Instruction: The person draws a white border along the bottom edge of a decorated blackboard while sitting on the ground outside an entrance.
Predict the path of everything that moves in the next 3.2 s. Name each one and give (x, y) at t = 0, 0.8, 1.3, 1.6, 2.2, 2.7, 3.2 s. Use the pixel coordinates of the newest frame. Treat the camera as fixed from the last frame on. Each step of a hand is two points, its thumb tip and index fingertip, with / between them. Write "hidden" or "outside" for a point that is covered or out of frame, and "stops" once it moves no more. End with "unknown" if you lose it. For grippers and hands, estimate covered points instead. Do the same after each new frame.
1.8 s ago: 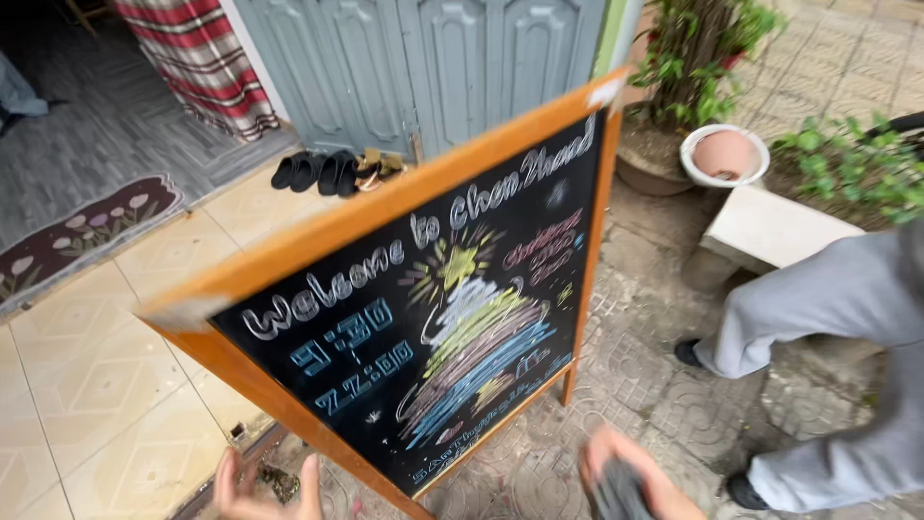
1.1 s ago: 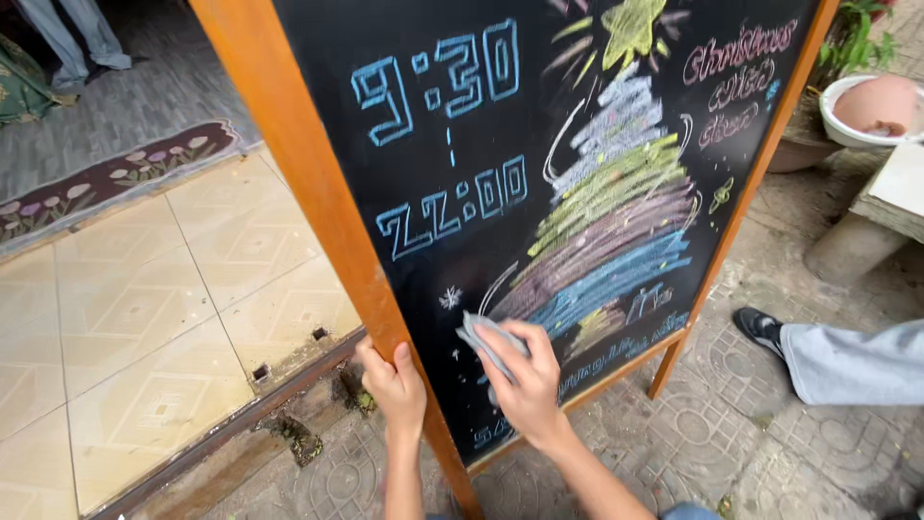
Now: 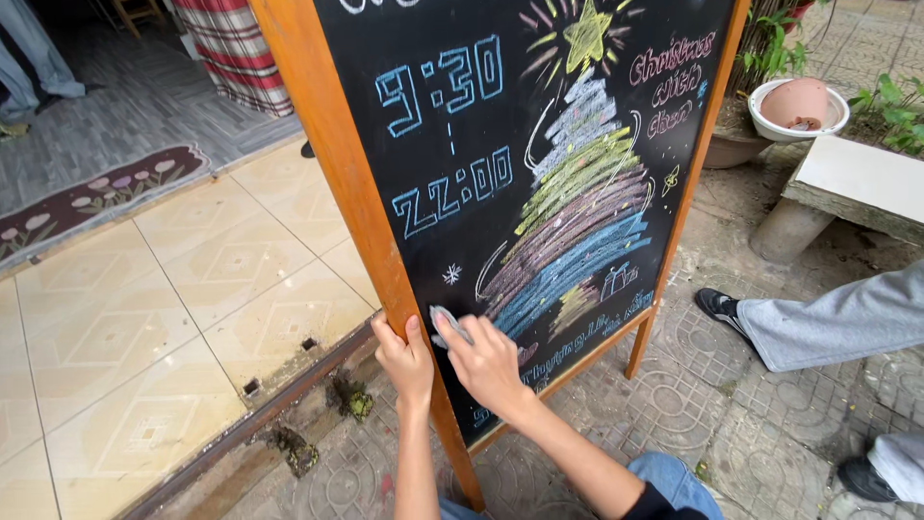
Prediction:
gray cloth: (443, 325) (531, 396) (609, 462) (606, 466) (483, 391) (469, 371) (478, 335)
right hand: (452, 341)/(436, 321) (534, 376)/(527, 347) (614, 431)/(607, 416) (609, 435)/(601, 422) (500, 418)/(477, 379) (474, 396)/(460, 361) (488, 369)/(471, 333)

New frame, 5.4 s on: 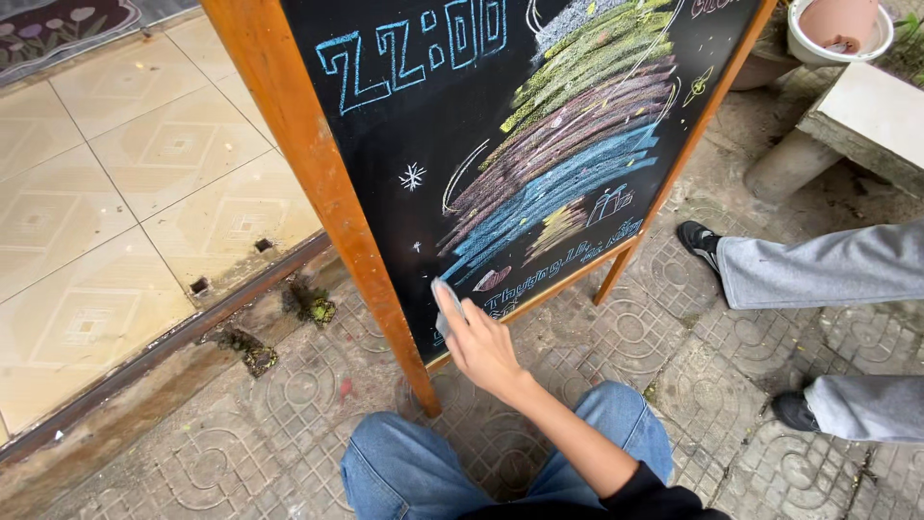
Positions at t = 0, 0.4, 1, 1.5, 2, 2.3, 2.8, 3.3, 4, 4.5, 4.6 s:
gray cloth: (445, 306) (445, 314) (418, 296) (430, 291) (440, 283) (435, 295) (422, 311) (414, 322) (442, 301) (458, 293) (446, 298)
right hand: (451, 326)/(436, 286) (452, 333)/(440, 294) (426, 318)/(403, 288) (436, 310)/(425, 278) (442, 303)/(434, 264) (439, 315)/(430, 277) (427, 331)/(413, 296) (426, 345)/(405, 314) (451, 321)/(433, 292) (461, 309)/(454, 270) (450, 319)/(439, 286)

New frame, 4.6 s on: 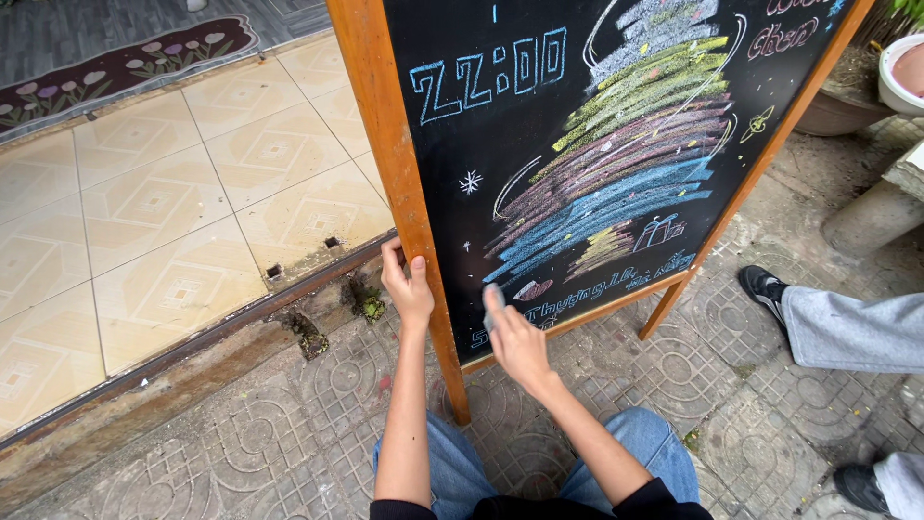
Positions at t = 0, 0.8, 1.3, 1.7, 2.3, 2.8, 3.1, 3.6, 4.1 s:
gray cloth: (491, 306) (489, 317) (490, 316) (486, 316) (462, 325) (471, 331) (473, 328) (487, 328) (479, 330)
right hand: (492, 327)/(485, 294) (486, 322)/(489, 286) (490, 328)/(490, 295) (490, 327)/(492, 293) (468, 343)/(461, 307) (476, 364)/(465, 326) (477, 357)/(461, 318) (488, 353)/(484, 311) (479, 351)/(484, 306)

